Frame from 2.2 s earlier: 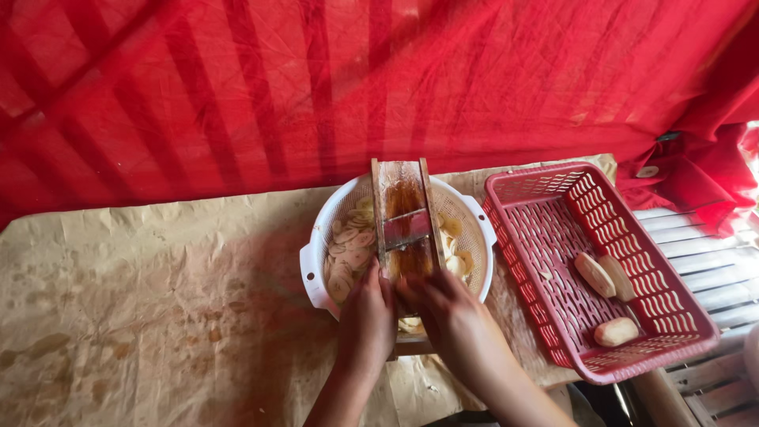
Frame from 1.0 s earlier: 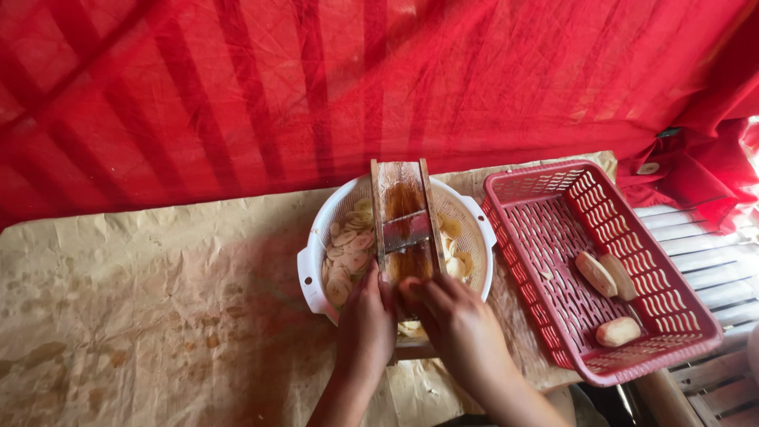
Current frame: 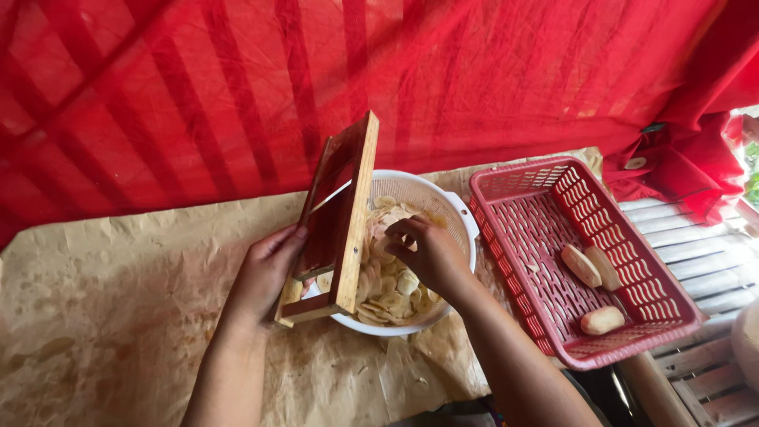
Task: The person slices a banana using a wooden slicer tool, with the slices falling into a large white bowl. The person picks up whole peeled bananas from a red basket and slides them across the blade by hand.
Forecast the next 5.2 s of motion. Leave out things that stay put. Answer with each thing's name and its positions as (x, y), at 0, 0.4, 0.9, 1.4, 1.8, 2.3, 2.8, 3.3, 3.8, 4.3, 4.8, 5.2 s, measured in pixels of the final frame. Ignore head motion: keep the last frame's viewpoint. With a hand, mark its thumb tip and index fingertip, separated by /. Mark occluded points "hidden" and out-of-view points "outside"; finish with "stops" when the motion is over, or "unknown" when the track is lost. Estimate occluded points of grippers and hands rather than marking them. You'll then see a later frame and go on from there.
wooden slicer: (333, 222) (411, 250) (407, 251) (410, 248) (410, 247) (410, 248) (410, 246) (411, 250) (411, 247) (411, 248) (412, 248) (401, 243)
short peeled banana piece: (397, 240) (445, 250) (402, 197) (409, 210) (408, 282) (405, 253) (403, 226) (401, 201) (403, 193) (404, 189) stops
left hand: (299, 235)/(314, 229) (392, 264)/(380, 245) (385, 270)/(384, 256) (387, 267)/(389, 257) (385, 267)/(385, 249) (386, 265)/(388, 252) (385, 264)/(388, 260) (386, 266)/(386, 256) (386, 267)/(390, 272) (385, 267)/(389, 264) (387, 264)/(390, 260) (378, 259)/(377, 253)
right hand: (387, 252)/(390, 237) (449, 256)/(453, 239) (400, 197)/(399, 191) (409, 213)/(406, 204) (406, 292)/(401, 275) (406, 273)/(404, 259) (407, 247)/(404, 239) (402, 204)/(398, 200) (407, 198)/(402, 190) (406, 224)/(409, 224) (406, 276)/(405, 269) (434, 190)/(432, 175)

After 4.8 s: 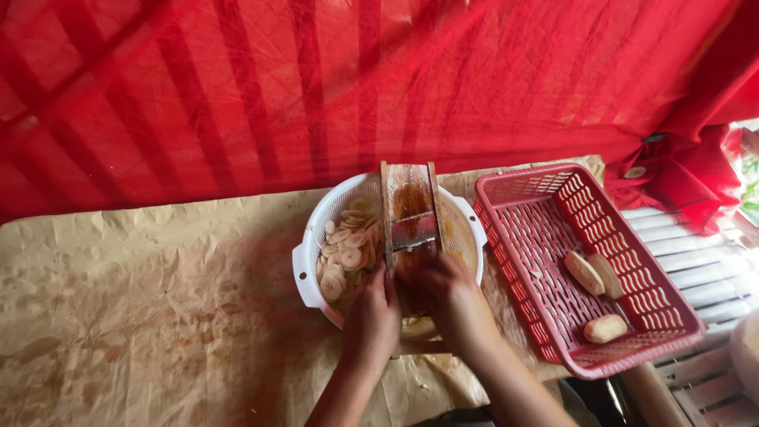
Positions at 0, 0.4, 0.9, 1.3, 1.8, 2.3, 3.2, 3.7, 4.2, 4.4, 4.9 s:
wooden slicer: (416, 253) (405, 247) (321, 208) (418, 255) stops
short peeled banana piece: (409, 187) (409, 184) (325, 134) (420, 194) (409, 208) (408, 196) (407, 204) (407, 209) (410, 207) (409, 257) (410, 236)
left hand: (391, 269)/(392, 264) (382, 264)/(379, 256) (294, 228)/(296, 227) (396, 272)/(392, 266) (394, 270)/(389, 256) (389, 269)/(390, 264) (388, 268)/(391, 270) (387, 270)/(388, 265) (387, 269)/(388, 264) stops
right hand: (411, 283)/(409, 275) (439, 192)/(438, 177) (415, 259)/(401, 253) (458, 228)/(451, 214) (409, 209)/(407, 194) (408, 203)/(407, 192) (405, 253)/(402, 241) (407, 208)/(409, 201) (410, 208)/(414, 196) (409, 261)/(411, 245) (410, 222)/(415, 208)

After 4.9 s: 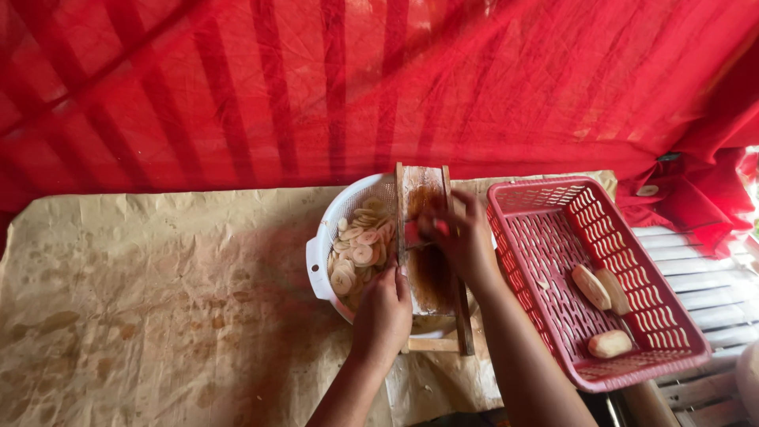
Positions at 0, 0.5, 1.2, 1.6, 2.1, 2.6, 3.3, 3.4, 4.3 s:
short peeled banana piece: (426, 238) (428, 219) hidden hidden hidden hidden hidden hidden hidden
right hand: (426, 224)/(431, 211) (424, 220)/(428, 205) (425, 234)/(430, 216) (427, 236)/(430, 218) (419, 265)/(422, 247) (418, 275)/(417, 253) (434, 257)/(435, 241) (432, 250)/(434, 234) (431, 260)/(431, 248)

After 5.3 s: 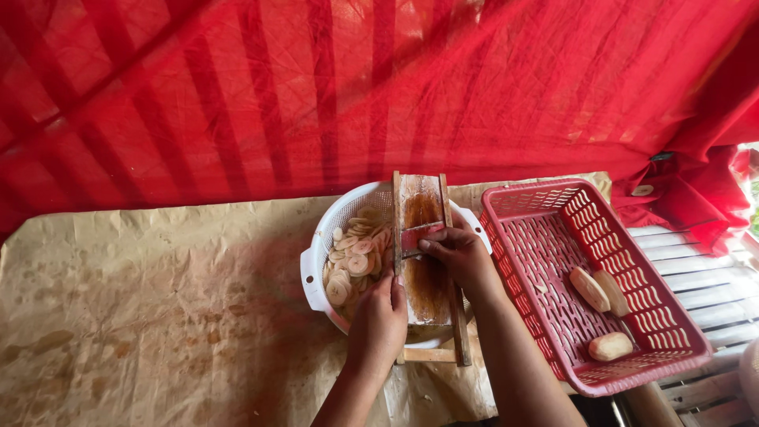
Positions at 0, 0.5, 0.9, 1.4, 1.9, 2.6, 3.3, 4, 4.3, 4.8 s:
wooden slicer: (426, 263) (425, 260) (426, 257) (411, 252) (401, 255) stops
long peeled banana: (588, 288) (588, 288) (543, 269) (486, 244) (415, 213) (415, 220) (413, 279) (408, 233) (412, 243) (408, 222)
left hand: (399, 280)/(397, 268) (399, 278)/(397, 263) (399, 275)/(397, 268) (388, 270)/(386, 258) (378, 277)/(373, 265) (379, 279)/(370, 265) (378, 277)/(371, 264) (377, 278)/(372, 266) (377, 277)/(371, 264) (375, 274)/(369, 260)
right hand: (424, 246)/(426, 244) (467, 153)/(464, 150) (576, 271)/(579, 268) (483, 246)/(485, 211) (410, 222)/(423, 191) (412, 226)/(426, 192) (405, 280)/(417, 243) (405, 244)/(412, 208) (403, 255)/(415, 221) (400, 232)/(408, 200)

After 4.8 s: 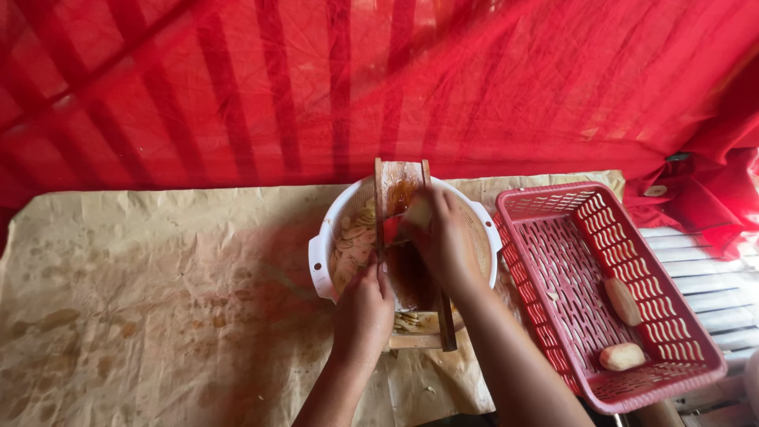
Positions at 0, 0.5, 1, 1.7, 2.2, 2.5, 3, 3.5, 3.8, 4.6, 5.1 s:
long peeled banana: (416, 215) (411, 205) (411, 191) (408, 244) (413, 216) (417, 247) (422, 276) (422, 271) (424, 192) (416, 273) (421, 200)
right hand: (406, 225)/(416, 193) (403, 216)/(413, 182) (397, 200)/(412, 167) (401, 258)/(408, 223) (407, 227)/(414, 189) (416, 261)/(418, 223) (412, 284)/(422, 247) (417, 283)/(424, 245) (414, 202)/(425, 168) (407, 284)/(417, 244) (411, 209)/(421, 183)

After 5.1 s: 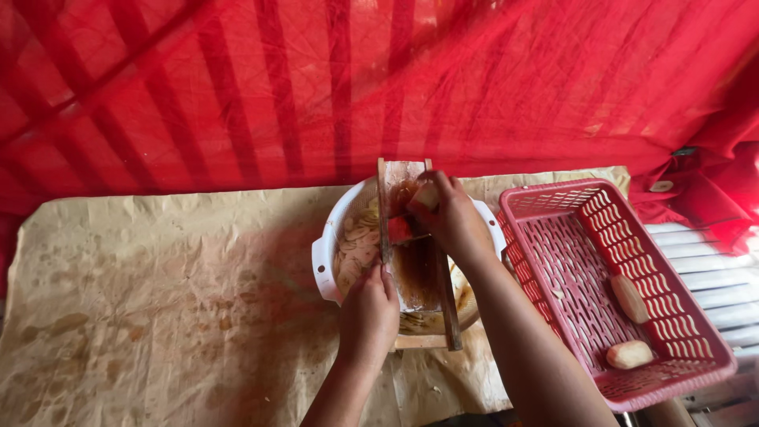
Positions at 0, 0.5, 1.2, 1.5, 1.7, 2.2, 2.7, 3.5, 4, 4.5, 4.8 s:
wooden slicer: (412, 249) (416, 248) (414, 250) (414, 252) (415, 247) (415, 251) (416, 247) (414, 251) (417, 252) (354, 224) (357, 226)
long peeled banana: (423, 199) (432, 245) (423, 200) (420, 272) (422, 220) (428, 254) (421, 280) (412, 195) (428, 218) hidden hidden
left hand: (385, 267)/(385, 261) (390, 264)/(384, 252) (389, 271)/(387, 262) (389, 268)/(388, 261) (390, 268)/(388, 258) (389, 268)/(387, 259) (389, 268)/(386, 259) (390, 276)/(390, 268) (398, 275)/(384, 258) (318, 230)/(336, 225) (317, 228)/(329, 223)
right hand: (414, 209)/(423, 182) (433, 257)/(427, 227) (416, 206)/(424, 187) (417, 283)/(421, 257) (421, 227)/(422, 195) (423, 263)/(422, 239) (424, 293)/(421, 252) (408, 198)/(413, 184) (425, 221)/(430, 213) (446, 231)/(457, 215) (415, 229)/(426, 213)

